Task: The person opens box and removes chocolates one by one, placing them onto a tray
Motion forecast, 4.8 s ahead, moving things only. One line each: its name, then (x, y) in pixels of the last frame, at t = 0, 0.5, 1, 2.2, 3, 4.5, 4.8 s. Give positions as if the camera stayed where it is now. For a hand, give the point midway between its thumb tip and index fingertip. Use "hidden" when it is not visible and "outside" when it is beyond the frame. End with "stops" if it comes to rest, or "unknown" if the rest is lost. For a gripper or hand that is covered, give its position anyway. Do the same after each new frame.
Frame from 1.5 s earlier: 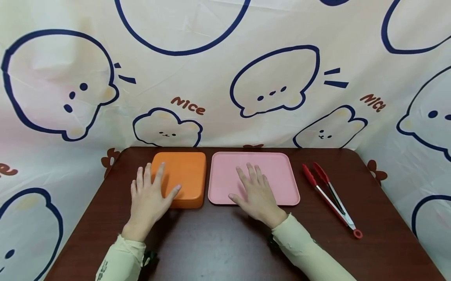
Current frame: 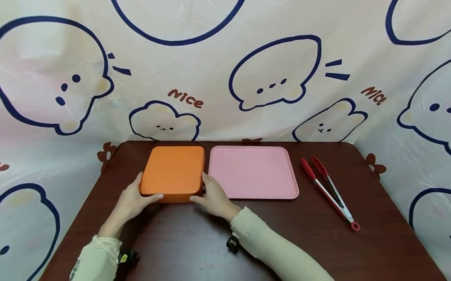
orange square box lid: (173, 169) (173, 170) (173, 169) (174, 169) (175, 168) (174, 160) (176, 157)
left hand: (147, 182) (150, 184) (150, 185) (150, 183) (149, 182) (147, 169) (149, 168)
right hand: (192, 184) (193, 183) (192, 184) (191, 183) (192, 182) (194, 173) (198, 165)

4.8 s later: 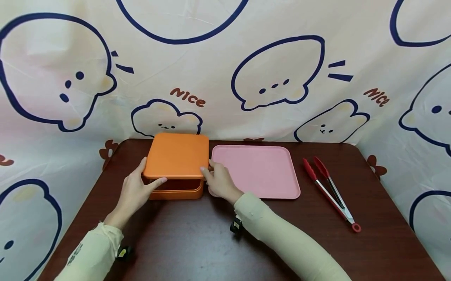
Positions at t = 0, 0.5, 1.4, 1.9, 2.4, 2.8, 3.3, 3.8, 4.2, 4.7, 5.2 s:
orange square box lid: (178, 155) (180, 156) (180, 179) (172, 199) (167, 224) (163, 234) (163, 232) (163, 229) stops
left hand: (151, 166) (147, 160) (144, 177) (141, 190) (132, 217) (129, 227) (133, 222) (134, 219) (135, 218) (138, 208) (129, 176)
right hand: (199, 164) (202, 165) (206, 175) (202, 196) (197, 223) (193, 233) (193, 227) (194, 223) (196, 220) (196, 221) (212, 211)

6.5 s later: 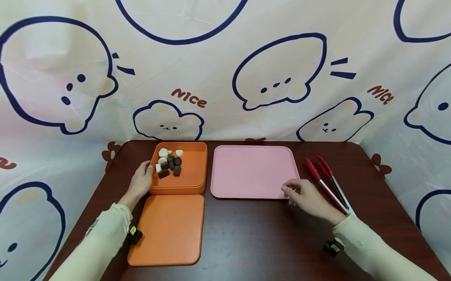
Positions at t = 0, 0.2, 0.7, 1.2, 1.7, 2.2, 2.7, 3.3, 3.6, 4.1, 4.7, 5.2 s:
red-tipped metal tongs: (333, 190) (333, 190) (333, 190) (333, 190) (332, 188) (336, 181) (327, 175) (309, 168) (297, 167) (283, 166) (265, 164) (252, 164)
right hand: (277, 190) (287, 187) (314, 181) (331, 194) (336, 193) (335, 187) (327, 179) (307, 174) (297, 174) (284, 172) (265, 170) (254, 171)

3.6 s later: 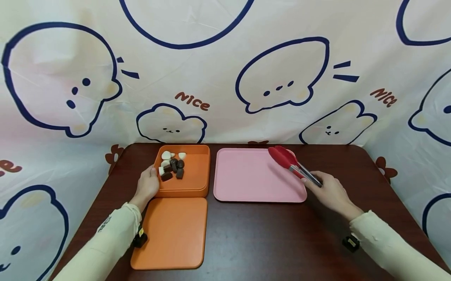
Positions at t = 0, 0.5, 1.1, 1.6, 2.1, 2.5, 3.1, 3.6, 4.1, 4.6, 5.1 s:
red-tipped metal tongs: (301, 170) (287, 169) (269, 167) (256, 167) (244, 167) (230, 168) (212, 171) (202, 174) stops
right hand: (301, 177) (287, 175) (268, 173) (257, 174) (245, 173) (232, 174) (215, 179) (206, 179) stops

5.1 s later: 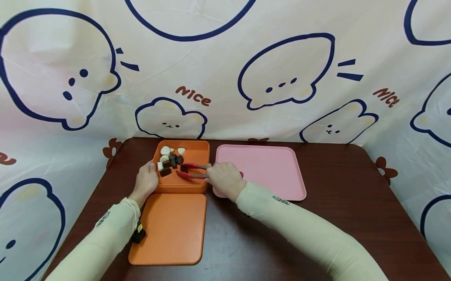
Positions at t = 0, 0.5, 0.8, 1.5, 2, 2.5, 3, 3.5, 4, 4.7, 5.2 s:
red-tipped metal tongs: (200, 172) (202, 169) (201, 169) (212, 168) (223, 163) (241, 159) (248, 163) (248, 164) (250, 162) (247, 163) (252, 158)
dark rectangular chocolate: (184, 169) (186, 166) (184, 165) hidden hidden hidden hidden hidden hidden (229, 161) (229, 159)
right hand: (204, 176) (207, 175) (206, 176) (215, 176) (225, 172) (241, 167) (245, 168) (246, 172) (251, 171) (248, 170) (252, 169)

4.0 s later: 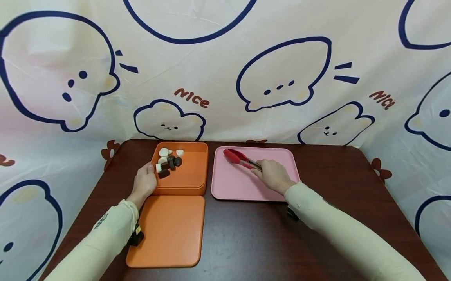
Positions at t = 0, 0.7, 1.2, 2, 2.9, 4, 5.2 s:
red-tipped metal tongs: (249, 163) (245, 164) (251, 160) (249, 164) (252, 163) (215, 163) (194, 172)
right hand: (249, 172) (246, 172) (250, 171) (252, 174) (254, 173) (218, 171) (196, 179)

